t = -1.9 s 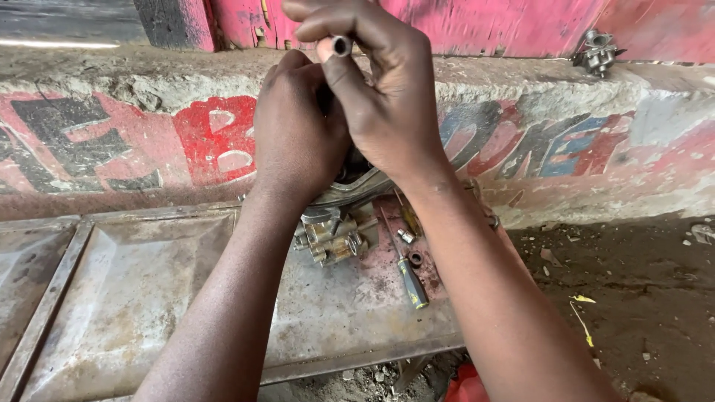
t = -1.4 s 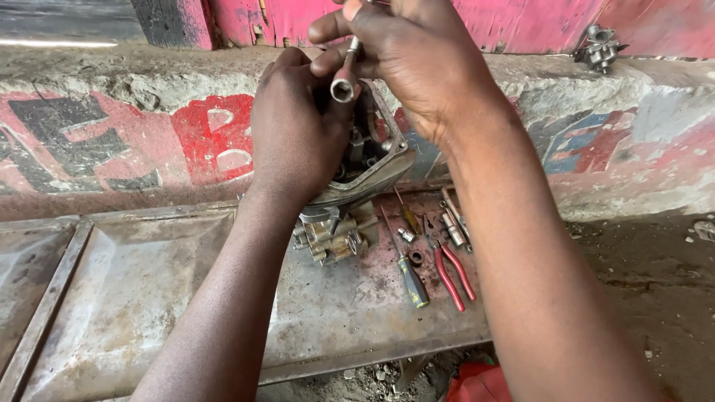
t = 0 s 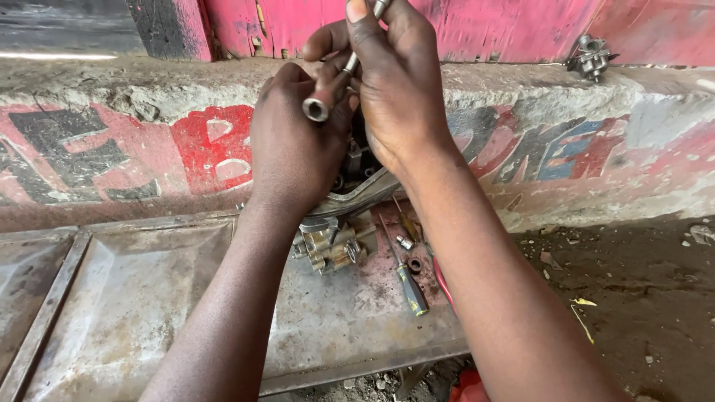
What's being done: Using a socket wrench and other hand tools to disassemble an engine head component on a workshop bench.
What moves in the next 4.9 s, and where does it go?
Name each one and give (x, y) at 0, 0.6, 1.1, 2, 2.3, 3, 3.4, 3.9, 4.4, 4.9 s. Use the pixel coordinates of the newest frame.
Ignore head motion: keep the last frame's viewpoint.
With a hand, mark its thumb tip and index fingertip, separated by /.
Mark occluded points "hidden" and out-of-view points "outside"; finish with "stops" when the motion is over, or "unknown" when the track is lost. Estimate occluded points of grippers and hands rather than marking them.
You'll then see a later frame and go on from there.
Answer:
Y-shaped metal socket wrench: (347, 69) (362, 39) (362, 68) (346, 64) (335, 35) (332, 48) (339, 57) stops
left hand: (352, 95)/(334, 90) (337, 108)/(336, 123) (334, 96)/(324, 112) (349, 103)/(329, 111) (355, 102)/(332, 111) (335, 102)/(335, 91) (347, 101)/(340, 95) (341, 95)/(330, 104) (330, 106)/(353, 91) (332, 92)/(326, 105)
right hand: outside/(347, 22) (342, 71)/(319, 43) (310, 66)/(292, 49) (325, 12)/(314, 28) (326, 45)/(356, 45) (362, 31)/(341, 21) (349, 20)/(327, 32) (321, 63)/(324, 63) (344, 50)/(339, 74) (313, 74)/(334, 73)

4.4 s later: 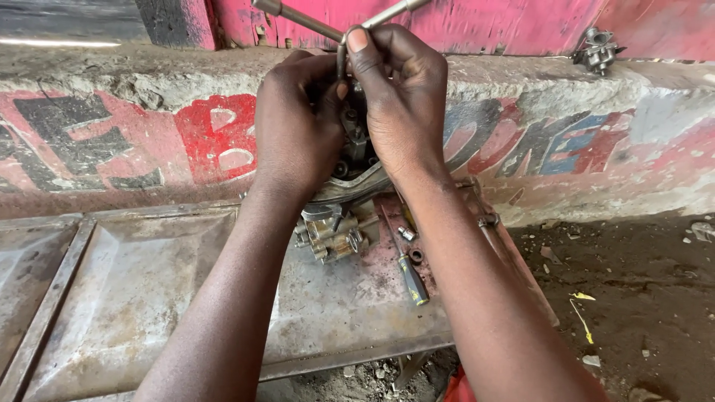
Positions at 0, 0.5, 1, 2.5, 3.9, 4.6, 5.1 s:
Y-shaped metal socket wrench: (344, 39) (348, 43) (345, 35) (353, 36) (357, 51) (350, 39) (347, 41)
left hand: (336, 92)/(359, 78) (338, 78)/(332, 91) (347, 86)/(341, 95) (355, 75)/(349, 59) (351, 82)/(342, 70) (347, 83)/(334, 82) (348, 81)/(338, 90)
right hand: (351, 34)/(346, 60) (320, 59)/(341, 58) (338, 52)/(345, 57) (344, 61)/(337, 59) (332, 48)/(333, 79) (334, 56)/(348, 63) (328, 60)/(349, 69)

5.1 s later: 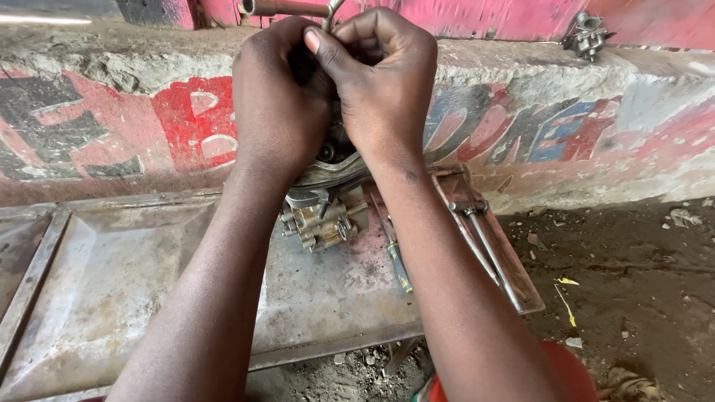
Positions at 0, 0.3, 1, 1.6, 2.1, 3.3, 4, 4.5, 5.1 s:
left hand: (331, 57)/(321, 66) (335, 54)/(340, 53) (333, 60)/(308, 76) (327, 64)/(332, 40) (327, 62)/(307, 76) (328, 55)/(333, 57) (327, 52)/(326, 32) (323, 59)/(320, 36) (329, 50)/(320, 25)
right hand: (309, 33)/(332, 44) (313, 33)/(329, 38) (314, 34)/(335, 37) (326, 37)/(319, 30) (317, 32)/(330, 43) (317, 30)/(315, 27) (321, 32)/(309, 20) (319, 35)/(310, 32) (314, 35)/(302, 28)

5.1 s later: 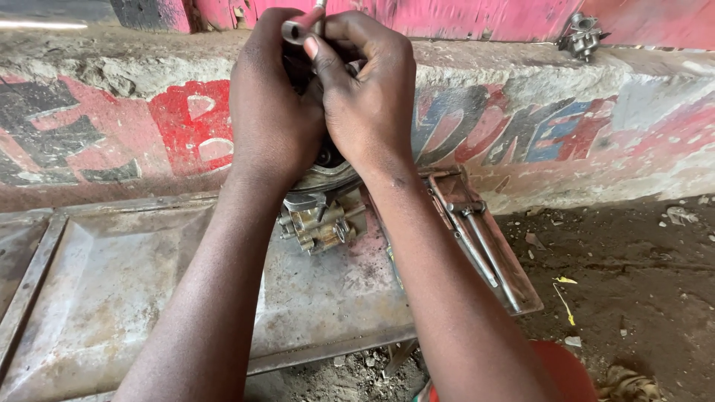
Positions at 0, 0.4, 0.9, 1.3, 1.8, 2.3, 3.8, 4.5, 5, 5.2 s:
left hand: (325, 55)/(315, 31) (319, 57)/(314, 36) (320, 61)/(316, 25) (325, 61)/(315, 38) (320, 58)/(327, 56) (324, 52)/(322, 50) (327, 58)/(312, 26) (320, 59)/(314, 26) (331, 56)/(315, 33) (331, 49)/(320, 32)
right hand: (309, 41)/(297, 34) (308, 33)/(324, 37) (321, 41)/(305, 21) (322, 38)/(326, 44) (315, 42)/(322, 50) (315, 37)/(314, 28) (320, 37)/(307, 42) (315, 33)/(299, 22) (316, 35)/(324, 29) (323, 34)/(311, 32)

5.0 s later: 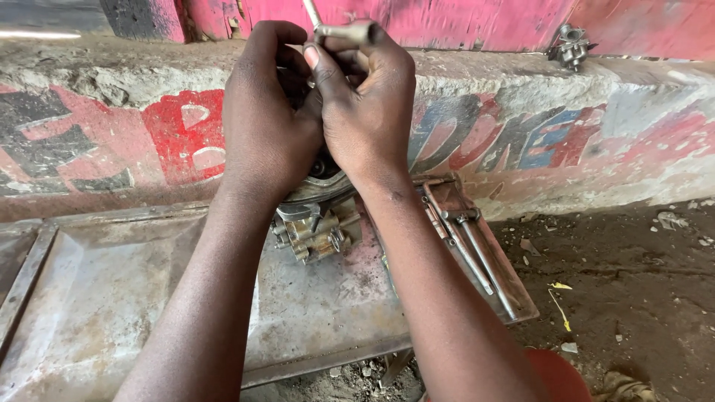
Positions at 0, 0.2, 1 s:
left hand: (324, 69)/(307, 47) (324, 63)/(313, 45) (316, 63)/(311, 77)
right hand: (309, 48)/(317, 43) (316, 47)/(304, 46) (292, 46)/(299, 41)

